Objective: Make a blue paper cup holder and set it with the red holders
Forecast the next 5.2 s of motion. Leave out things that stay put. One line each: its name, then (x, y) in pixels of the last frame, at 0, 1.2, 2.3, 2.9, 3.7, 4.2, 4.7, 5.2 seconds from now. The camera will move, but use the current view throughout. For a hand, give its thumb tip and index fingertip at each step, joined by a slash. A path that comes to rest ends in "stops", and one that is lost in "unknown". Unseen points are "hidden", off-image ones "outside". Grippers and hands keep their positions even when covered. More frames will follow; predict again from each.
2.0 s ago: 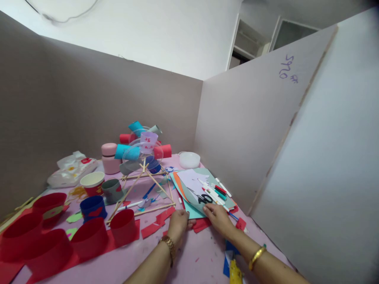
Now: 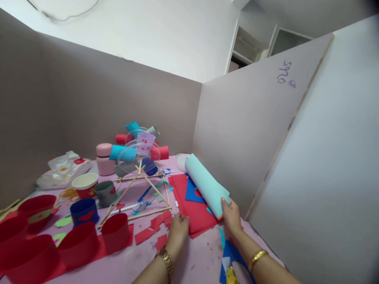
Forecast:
stack of colored paper sheets: (203, 192) (199, 191) (196, 196) (196, 195) (198, 196) (198, 196) stops
right hand: (219, 196)/(219, 197) (204, 208)/(205, 212) (202, 220)/(203, 216) (204, 215)/(205, 212) (208, 208)/(209, 208) (205, 219)/(207, 222) (198, 220)/(200, 221) (203, 208)/(204, 212)

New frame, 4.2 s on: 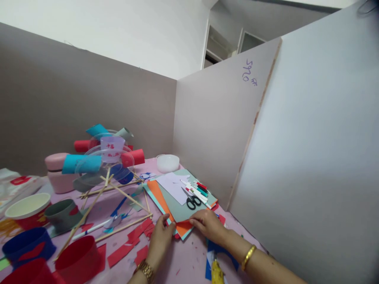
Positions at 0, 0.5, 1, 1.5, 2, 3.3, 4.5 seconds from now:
right hand: (188, 221)/(191, 224) (181, 224)/(184, 224) (186, 210)/(187, 214) (184, 219)/(185, 217) (183, 238)/(181, 224) (187, 219)/(187, 225) (180, 221)/(183, 220)

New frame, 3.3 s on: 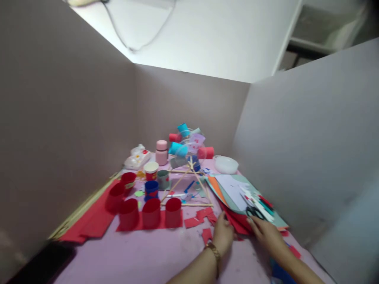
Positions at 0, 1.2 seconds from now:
left hand: (236, 214)/(234, 212) (237, 207)/(236, 203)
right hand: (249, 220)/(246, 226) (242, 218)/(244, 219)

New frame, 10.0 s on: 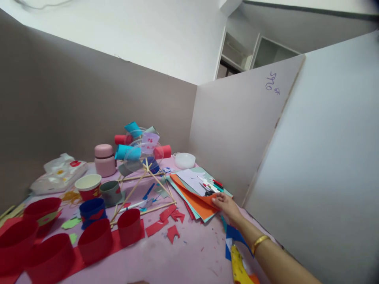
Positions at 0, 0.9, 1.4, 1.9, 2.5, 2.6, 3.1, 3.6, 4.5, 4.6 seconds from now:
right hand: (210, 197)/(210, 196) (202, 201)/(203, 200) (198, 211)/(199, 208) (201, 206)/(203, 208) (200, 208)/(203, 212) (200, 208)/(203, 212) (200, 207)/(201, 215) (198, 205)/(203, 215) (201, 205)/(201, 206) (201, 205)/(202, 208)

